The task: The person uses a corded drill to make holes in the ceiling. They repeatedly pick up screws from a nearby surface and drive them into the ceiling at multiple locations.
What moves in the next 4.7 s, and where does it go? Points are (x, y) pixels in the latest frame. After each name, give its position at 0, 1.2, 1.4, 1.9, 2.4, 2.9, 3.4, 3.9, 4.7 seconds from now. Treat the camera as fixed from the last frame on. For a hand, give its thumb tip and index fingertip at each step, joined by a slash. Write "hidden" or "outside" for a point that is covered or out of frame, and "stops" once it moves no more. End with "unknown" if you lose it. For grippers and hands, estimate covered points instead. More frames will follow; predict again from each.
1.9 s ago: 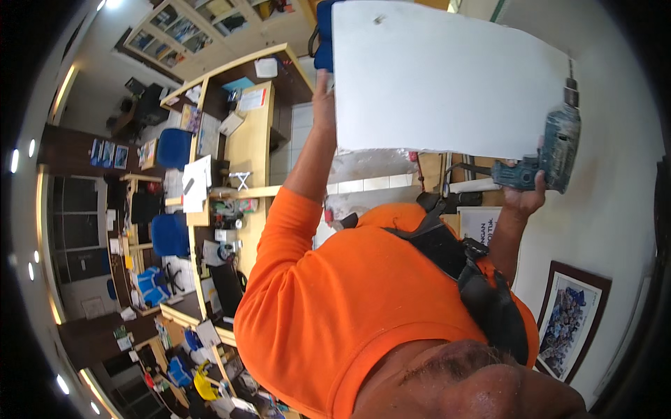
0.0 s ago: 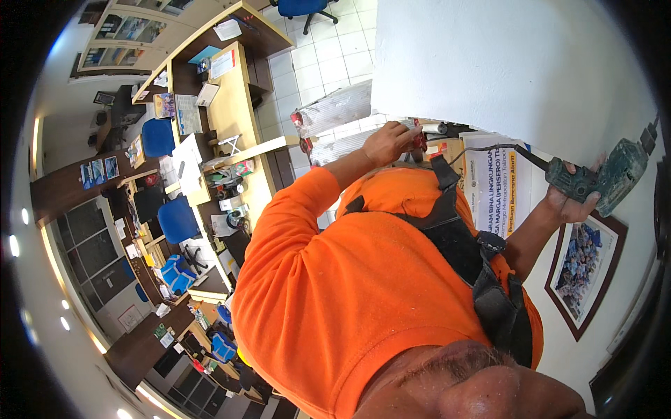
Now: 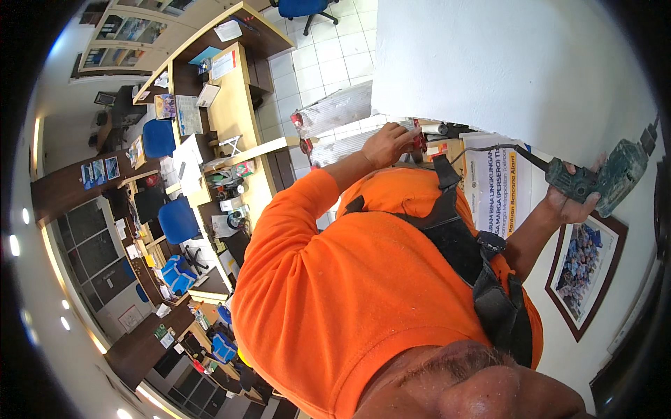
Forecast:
teal corded drill: (615, 175) (623, 167) (623, 169) (619, 170) (620, 169) (630, 178) (624, 183) (645, 179) hidden
white gypsum ceiling panel: (493, 63) (488, 49) (489, 54) (483, 59) (477, 59) (497, 18) (529, 31) (576, 10) hidden
left hand: (410, 149)/(420, 128) (413, 144)/(408, 110) (411, 146)/(408, 110) (410, 147)/(410, 114) (411, 146)/(405, 117) outside unknown
right hand: (597, 198)/(603, 158) (601, 194)/(604, 143) (601, 196)/(604, 147) (598, 194)/(602, 145) (599, 194)/(602, 146) (604, 200)/(613, 155) (595, 205)/(610, 167) (615, 197)/(631, 166) unknown

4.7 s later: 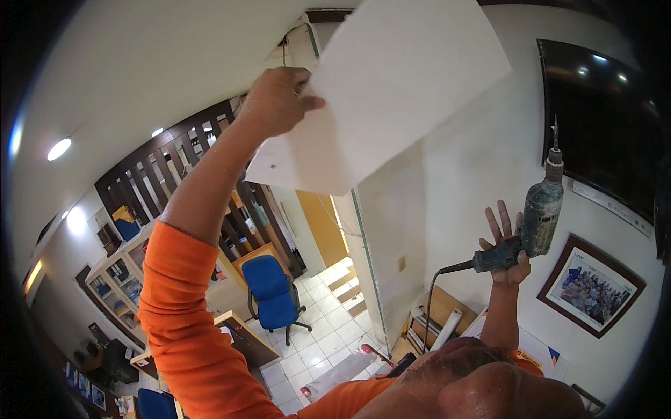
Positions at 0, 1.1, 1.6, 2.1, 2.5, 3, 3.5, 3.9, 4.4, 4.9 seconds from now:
teal corded drill: (539, 220) (546, 214) (548, 220) (552, 222) (550, 224) (553, 222) (557, 222) (554, 221) (559, 229) (556, 226)
white gypsum ceiling panel: (383, 94) outside outside outside outside outside outside outside stops
dark drywall screw: (556, 120) (554, 122) (558, 135) (565, 132) (561, 134) (565, 129) (570, 126) (561, 128) (572, 133) (571, 135)
right hand: (520, 254)/(518, 209) (530, 240)/(531, 207) (530, 245)/(533, 216) (531, 246)/(537, 217) (531, 248)/(536, 220) (532, 246)/(539, 219) (534, 246)/(545, 218) (532, 247)/(540, 220) (537, 249)/(545, 224) (533, 248)/(544, 226)

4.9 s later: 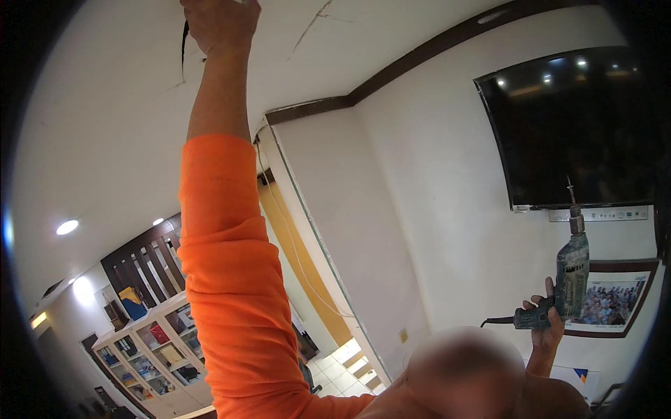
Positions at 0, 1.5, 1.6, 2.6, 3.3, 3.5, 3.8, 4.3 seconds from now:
teal corded drill: (569, 278) (568, 267) (571, 267) (566, 266) (604, 193) (612, 186) stops
white gypsum ceiling panel: (257, 26) (232, 57) (243, 62) hidden (351, 55) (351, 58) stops
dark drywall screw: (569, 181) (553, 161) (555, 159) hidden hidden hidden hidden hidden
right hand: (550, 309)/(557, 279) (550, 303)/(550, 269) (552, 301)/(554, 268) (548, 294)/(554, 266) (580, 220)/(580, 191) (587, 200)/(585, 181) (590, 190)/(586, 172) (598, 179)/(594, 170)

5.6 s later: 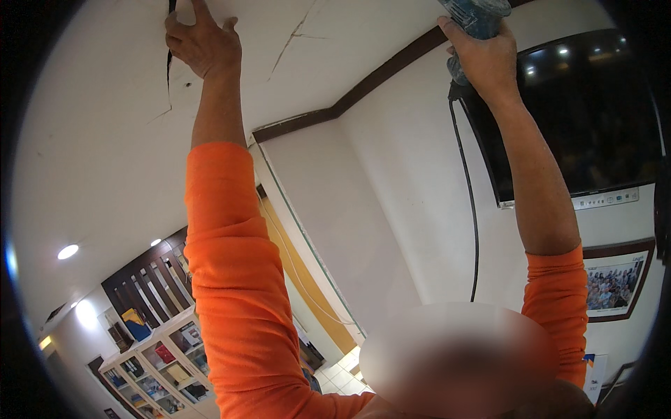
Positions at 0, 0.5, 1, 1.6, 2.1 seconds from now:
right hand: (449, 21)/(468, 19) (447, 21)/(472, 12) (448, 22)/(486, 17) (451, 19)/(476, 8) (451, 11)/outside

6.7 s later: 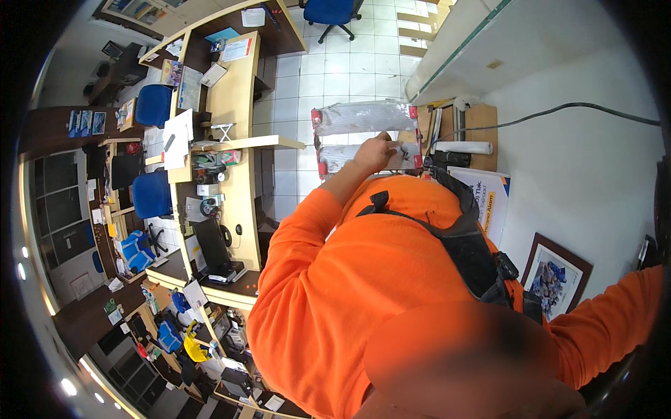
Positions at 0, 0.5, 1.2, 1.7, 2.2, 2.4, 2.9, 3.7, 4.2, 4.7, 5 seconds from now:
left hand: (394, 153)/(400, 145) (397, 149)/(396, 149) outside/(535, 0) unknown

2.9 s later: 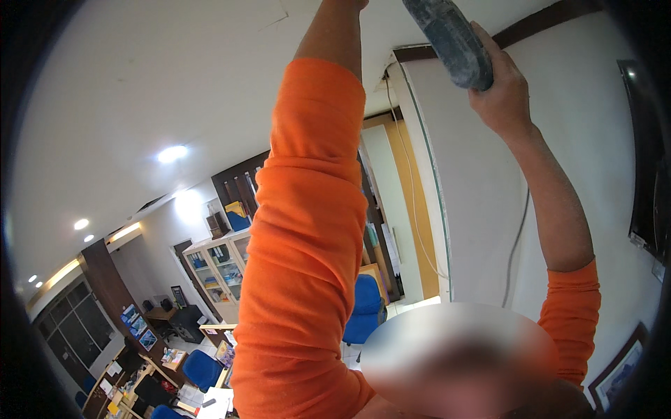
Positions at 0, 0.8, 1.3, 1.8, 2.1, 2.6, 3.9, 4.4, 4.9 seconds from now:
teal corded drill: (453, 40) (444, 35) (443, 38) (435, 40) (431, 45) (427, 47) (413, 69) stops
right hand: (466, 71)/(473, 26) (471, 70)/(467, 18) (472, 68)/(466, 19) (466, 69)/(455, 19) (464, 67)/(446, 22) (463, 70)/(446, 23) (442, 78)/(432, 38) (442, 73)/(433, 35) (442, 72)/(434, 33)

